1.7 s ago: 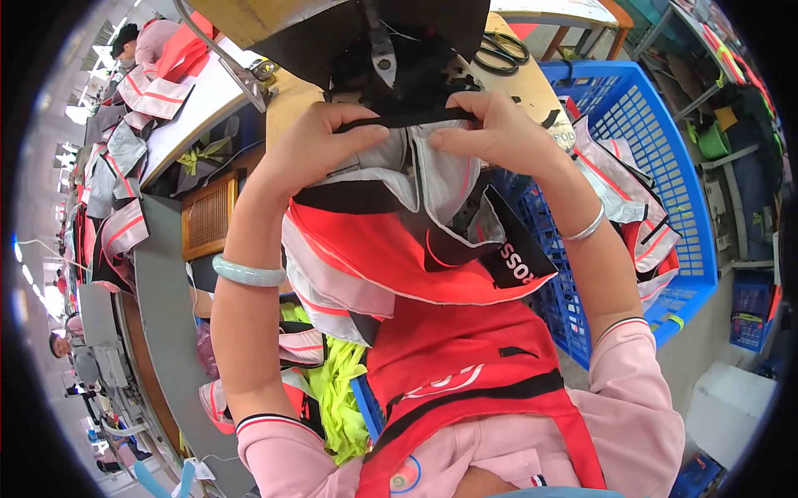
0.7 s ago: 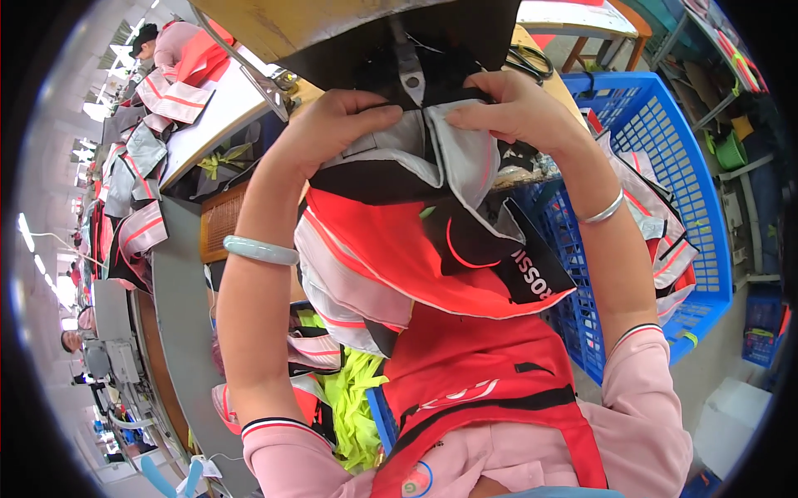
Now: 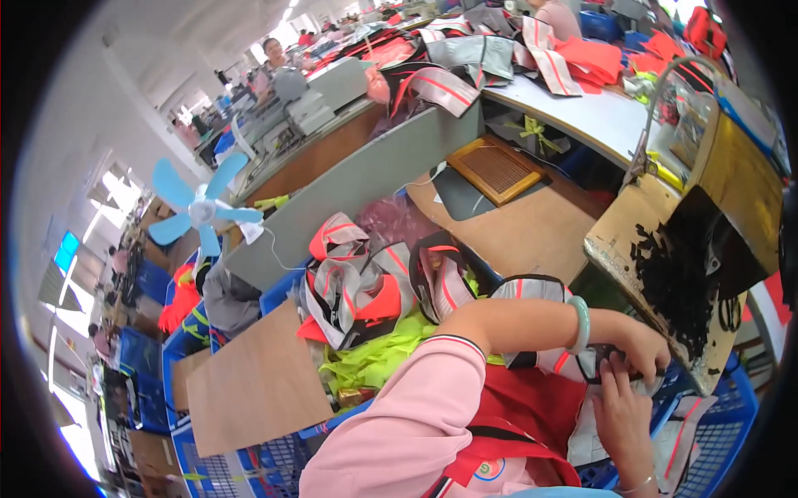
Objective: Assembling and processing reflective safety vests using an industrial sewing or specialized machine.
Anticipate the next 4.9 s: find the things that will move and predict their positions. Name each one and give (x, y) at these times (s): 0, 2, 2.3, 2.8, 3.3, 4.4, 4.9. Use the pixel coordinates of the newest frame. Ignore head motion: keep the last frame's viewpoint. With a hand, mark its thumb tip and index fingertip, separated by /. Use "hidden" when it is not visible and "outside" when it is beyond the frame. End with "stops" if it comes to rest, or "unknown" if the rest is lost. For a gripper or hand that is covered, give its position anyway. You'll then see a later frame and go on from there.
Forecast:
red, grey and black vest panel: (605, 417) (655, 459) (659, 432) (662, 374) (669, 350) (669, 347) (665, 431)
red, grey and black vest panel: (539, 324) (504, 385) (547, 359) (642, 323) (638, 304) (629, 299) (627, 319)
left hand: (645, 381)/(644, 372) (612, 413)/(617, 373) (615, 386)/(623, 348) (659, 311)/(659, 283) (674, 280)/(668, 256) (684, 247)/(674, 224) (649, 298)/(650, 285)
right hand: (599, 405)/(611, 369) (662, 424)/(656, 418) (664, 406)/(664, 402) (702, 339)/(698, 343) (705, 304)/(701, 311) (719, 286)/(715, 293) unknown

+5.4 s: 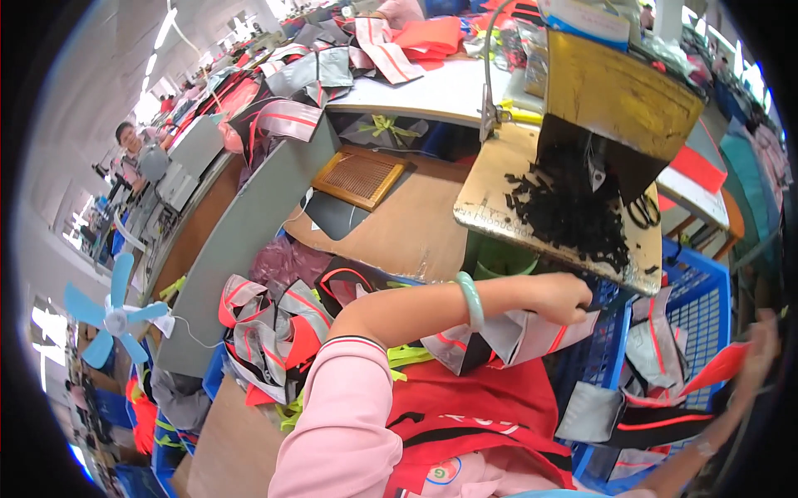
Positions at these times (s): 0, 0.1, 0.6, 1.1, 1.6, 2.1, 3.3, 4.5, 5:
red, grey and black vest panel: (648, 408) (664, 375) stops
red, grey and black vest panel: (511, 339) (511, 337) (499, 340) (486, 360) (484, 358) (478, 352) (553, 351) (542, 269) (546, 261)
grey and black vest panel with red piping: (349, 286) (349, 286) (349, 286) (367, 304) (365, 293) (376, 298) (437, 293) stops
left hand: (579, 320)/(574, 312) (577, 321)/(571, 315) (550, 302)/(550, 303) (390, 357)/(374, 324) (369, 311)/(355, 298) (354, 303)/(340, 308) (565, 316)/(563, 299) (558, 205)/(555, 197) (566, 195)/(557, 189)
right hand: (721, 330)/(728, 308) (624, 357)/(630, 334) (541, 350)/(550, 347) (564, 383)/(578, 383) (577, 388)/(590, 389) (569, 390)/(583, 390) (582, 335)/(590, 319) (590, 220)/(590, 222) (592, 208)/(590, 204)

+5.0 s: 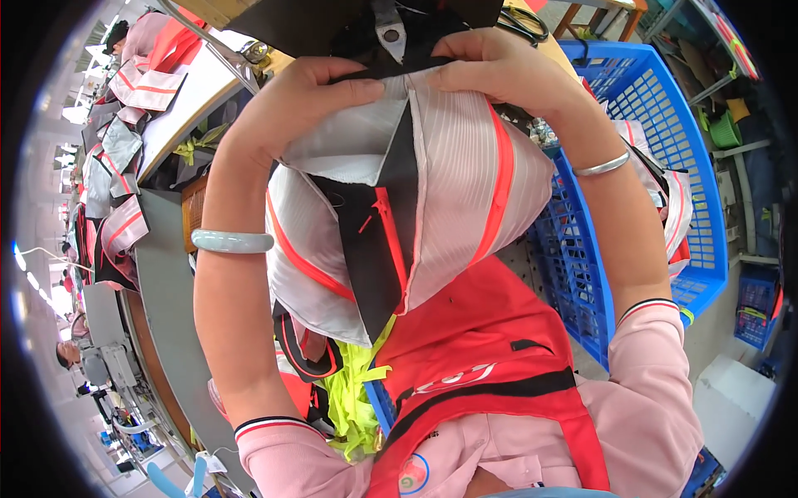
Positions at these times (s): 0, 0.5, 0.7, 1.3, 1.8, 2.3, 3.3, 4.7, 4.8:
red, grey and black vest panel: (411, 199) (420, 184) (399, 235) (432, 273) (452, 307) (435, 215) (421, 283) (437, 210) (436, 206)
grey and black vest panel with red piping: (305, 349) (305, 349) (305, 349) (305, 349) hidden hidden (363, 325) (340, 308) (339, 305)
left hand: (378, 90)/(369, 84) (355, 71)/(352, 69) (378, 150)/(373, 144) (420, 306)/(410, 283) (393, 253)/(356, 229) (361, 119)/(351, 113) (413, 214)/(403, 195) (365, 128)/(359, 120) (369, 120)/(363, 115)
right hand: (429, 84)/(429, 72) (464, 50)/(461, 44) (508, 199)/(495, 175) (466, 280)/(471, 259) (504, 221)/(512, 181) (445, 97)/(464, 84) (489, 304)/(454, 260) (458, 122)/(479, 107) (457, 114)/(474, 103)

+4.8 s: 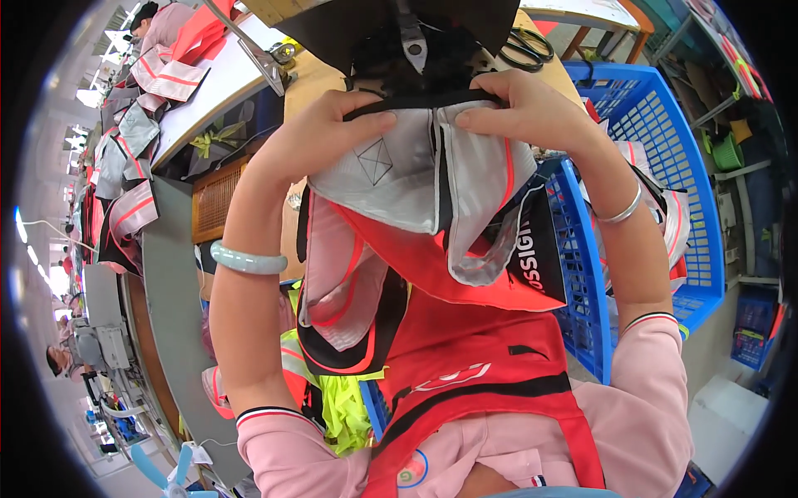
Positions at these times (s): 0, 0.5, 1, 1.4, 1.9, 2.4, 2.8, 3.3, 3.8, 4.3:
red, grey and black vest panel: (443, 205) (440, 189) (437, 191) (430, 259) (493, 356) (492, 370) (427, 417) (530, 371) (525, 337) (537, 332)
grey and black vest panel with red piping: (347, 293) (336, 291) (339, 283) (356, 305) (392, 376) (387, 384) (330, 441) (398, 377) (396, 349) (423, 346)
left hand: (389, 124)/(382, 120) (381, 100)/(376, 98) (380, 91)/(374, 86) (378, 176)/(377, 160) (440, 307)/(445, 277) (396, 383)/(391, 367) (322, 412)/(309, 396) (468, 332)/(456, 309) (461, 290)/(427, 274) (475, 280)/(444, 278)
right hand: (466, 123)/(482, 115) (455, 92)/(463, 75) (454, 80)/(459, 56) (531, 277)/(512, 237) (478, 308)/(484, 280) (501, 336)/(525, 312) (433, 369)/(418, 347) (487, 318)/(481, 312) (496, 268)/(496, 257) (494, 260)/(503, 255)

